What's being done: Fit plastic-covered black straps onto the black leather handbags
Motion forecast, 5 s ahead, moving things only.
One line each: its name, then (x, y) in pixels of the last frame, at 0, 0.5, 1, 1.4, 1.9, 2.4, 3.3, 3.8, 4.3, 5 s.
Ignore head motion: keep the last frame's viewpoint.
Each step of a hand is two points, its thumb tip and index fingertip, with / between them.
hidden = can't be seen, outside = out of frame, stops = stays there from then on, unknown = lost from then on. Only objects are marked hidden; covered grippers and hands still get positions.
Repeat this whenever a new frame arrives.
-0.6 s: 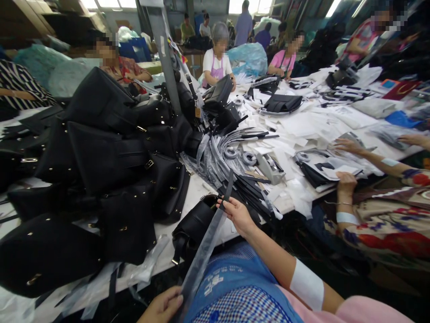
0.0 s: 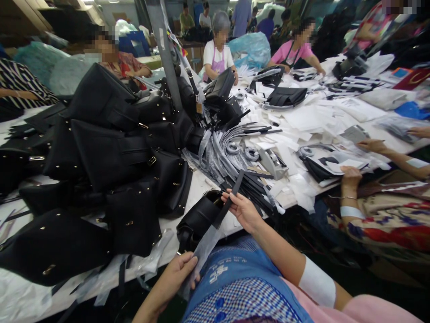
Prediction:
plastic-covered black strap: (205, 246) (209, 236) (207, 207) (203, 207) (215, 217) (219, 206) (215, 204) (226, 198) (228, 200) (233, 204)
black leather handbag: (200, 221) (200, 221) (200, 221) (200, 221) (200, 221) (203, 213) (203, 211) (206, 207) (209, 208) (209, 209)
left hand: (199, 256)/(198, 269) (207, 234)/(210, 242) (196, 223)/(201, 210) (186, 227)/(197, 209) (213, 216)/(216, 220) (225, 197)/(224, 202) (218, 195)/(216, 200) (233, 192)/(232, 186) (231, 189)/(229, 192) (231, 197)/(232, 206)
right hand: (231, 193)/(228, 190) (225, 192)/(219, 192) (235, 177)/(232, 177) (234, 183)/(229, 182) (232, 184)/(228, 191) (231, 188)/(224, 184) (229, 201)/(221, 191) (236, 199)/(232, 185) (238, 202)/(233, 190) (235, 201)/(230, 194)

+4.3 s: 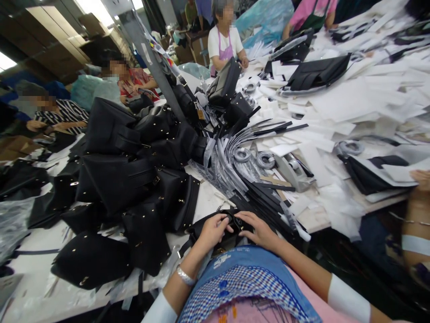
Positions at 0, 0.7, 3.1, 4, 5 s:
plastic-covered black strap: (228, 230) (234, 234) hidden (237, 223) (230, 229)
left hand: (230, 218)/(231, 218) (231, 226)/(232, 237) (244, 242)/(240, 228) (234, 231)/(232, 224) unknown
right hand: (241, 232)/(235, 216) (236, 231)/(231, 222) (226, 228)/(224, 220) (255, 214)/(251, 210) (234, 229)/(232, 228)

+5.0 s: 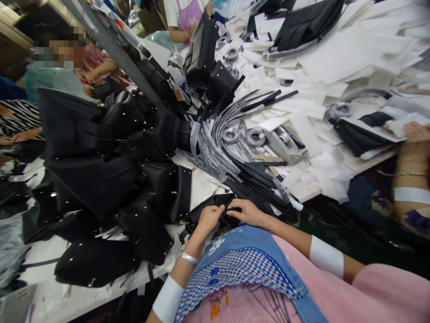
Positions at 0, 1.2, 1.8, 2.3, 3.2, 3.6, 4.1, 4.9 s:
small white-handled tool: (216, 190) (216, 190) (216, 190) (208, 183) (227, 211) (225, 214) (223, 214) (225, 186)
right hand: (229, 213)/(227, 212) (228, 210)/(229, 213) (224, 197)/(227, 199) (209, 184)/(211, 182) (228, 216)/(232, 223) (227, 218)/(231, 224) (225, 219)/(229, 224) (225, 193)/(227, 198)

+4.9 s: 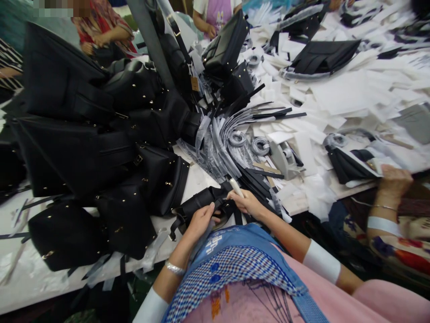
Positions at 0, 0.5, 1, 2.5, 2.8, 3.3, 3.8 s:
plastic-covered black strap: (216, 214) (209, 226) (210, 227) (165, 231) (121, 320) (171, 204) (181, 217)
black leather handbag: (204, 208) (203, 212) (195, 218) (181, 233) stops
small white-handled tool: (236, 188) (230, 167) hidden hidden hidden hidden hidden
left hand: (216, 204)/(220, 211) (209, 226)/(210, 222) (220, 200)/(221, 200) (99, 307)/(120, 306) outside (152, 267)/(152, 264) (138, 275)/(133, 275)
right hand: (231, 194)/(230, 199) (227, 174)/(226, 178) (227, 219)/(211, 197) (223, 221)/(205, 201) outside/(110, 309) (191, 216)/(204, 226) (191, 226)/(201, 224)

